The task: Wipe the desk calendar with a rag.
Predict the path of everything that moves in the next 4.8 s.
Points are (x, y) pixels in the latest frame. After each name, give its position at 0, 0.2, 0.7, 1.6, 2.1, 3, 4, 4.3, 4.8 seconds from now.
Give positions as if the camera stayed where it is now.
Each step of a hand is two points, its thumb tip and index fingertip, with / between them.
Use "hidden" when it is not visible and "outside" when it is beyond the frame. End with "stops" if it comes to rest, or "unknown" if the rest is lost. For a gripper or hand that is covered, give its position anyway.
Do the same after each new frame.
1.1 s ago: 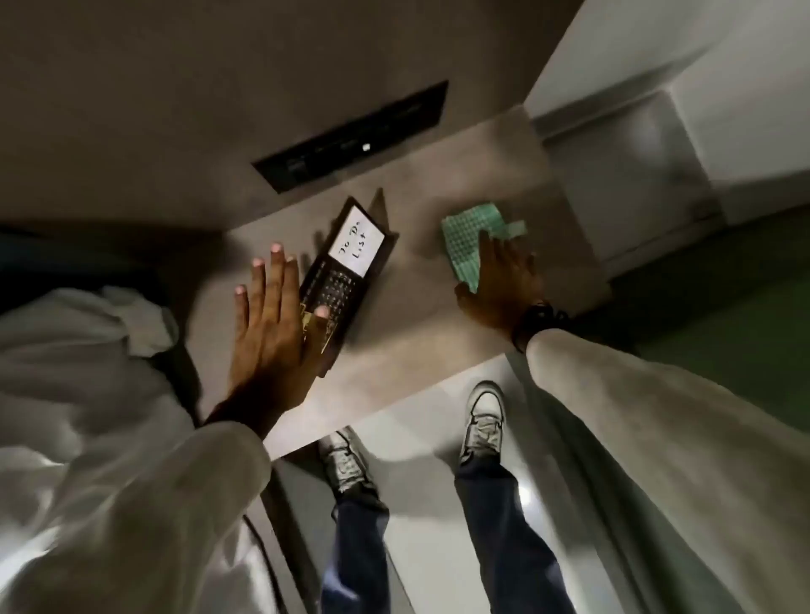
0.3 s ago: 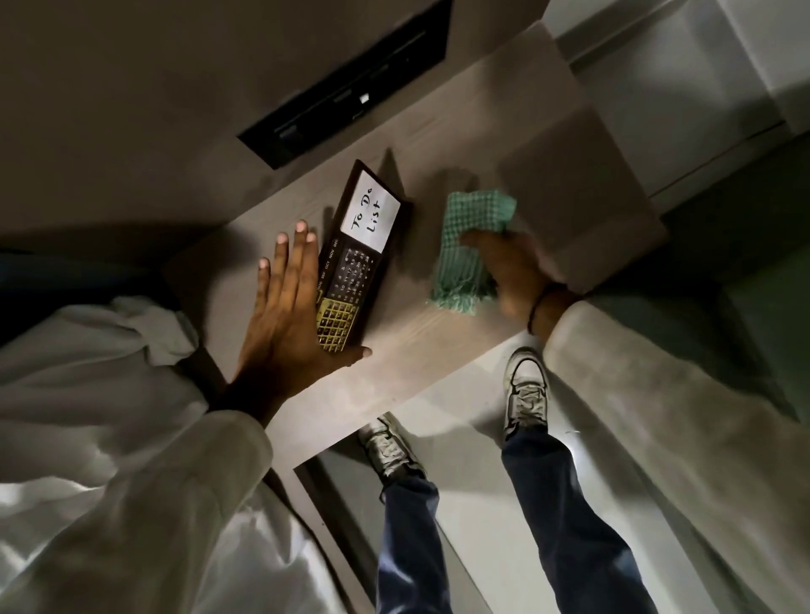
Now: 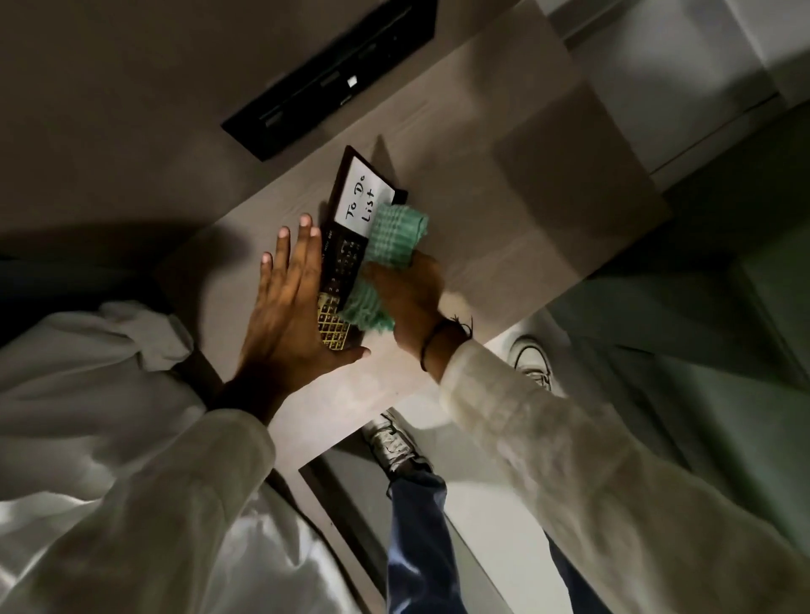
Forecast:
dark desk calendar with white To Do List note: (351, 257) (347, 256) (349, 252) (342, 245) (343, 244) (345, 243) (343, 241) (343, 241) (351, 241)
green checked rag: (385, 263) (380, 265) (358, 265) (361, 240) (360, 272) (352, 259) (353, 242) (352, 246) (427, 237)
left hand: (371, 350)/(312, 226) (369, 347)/(310, 227) (366, 342)/(308, 227) (376, 332)/(303, 226) (378, 333)/(301, 225) (381, 328)/(302, 225) (382, 325)/(301, 226) (380, 326)/(300, 228) (376, 335)/(304, 221)
right hand: (366, 270)/(368, 262) (362, 275)/(364, 265) (343, 273)/(350, 267) (356, 241)/(357, 240) (357, 272)/(356, 269) (347, 258)/(348, 250) (348, 246)/(350, 239) (347, 249)/(350, 240) (421, 249)/(421, 224)

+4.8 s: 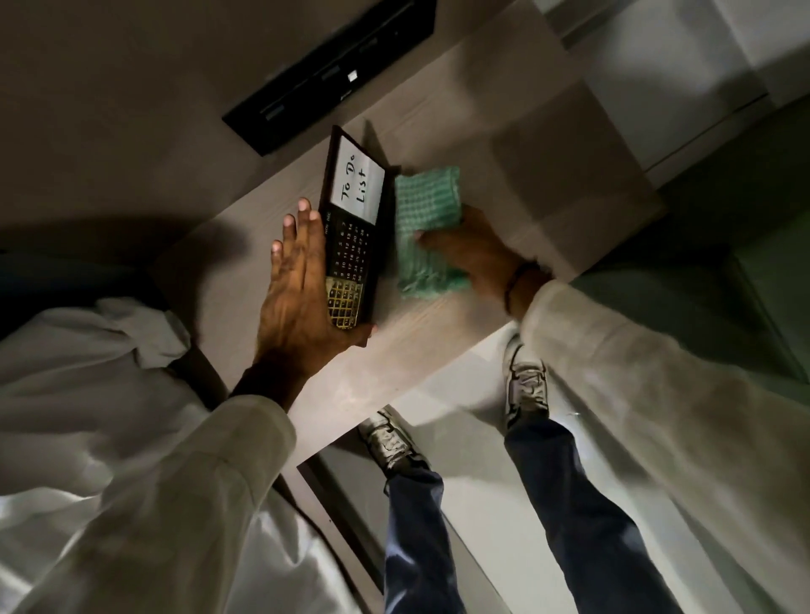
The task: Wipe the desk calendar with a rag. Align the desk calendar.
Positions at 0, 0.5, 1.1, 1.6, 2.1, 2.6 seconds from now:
dark desk calendar with white To Do List note: (352, 235) (349, 238) (336, 243) (315, 229) stops
green checked rag: (429, 232) (487, 219) (478, 212) stops
left hand: (377, 330)/(305, 215) (371, 293)/(293, 219) (227, 300)/(293, 302) (156, 232)/(226, 246) (162, 245)/(230, 256) (175, 248)/(233, 265)
right hand: (421, 244)/(421, 220) (454, 153)/(465, 161) (352, 120)/(373, 182) (397, 133)/(392, 192) (397, 129)/(388, 182) (386, 121)/(378, 176)

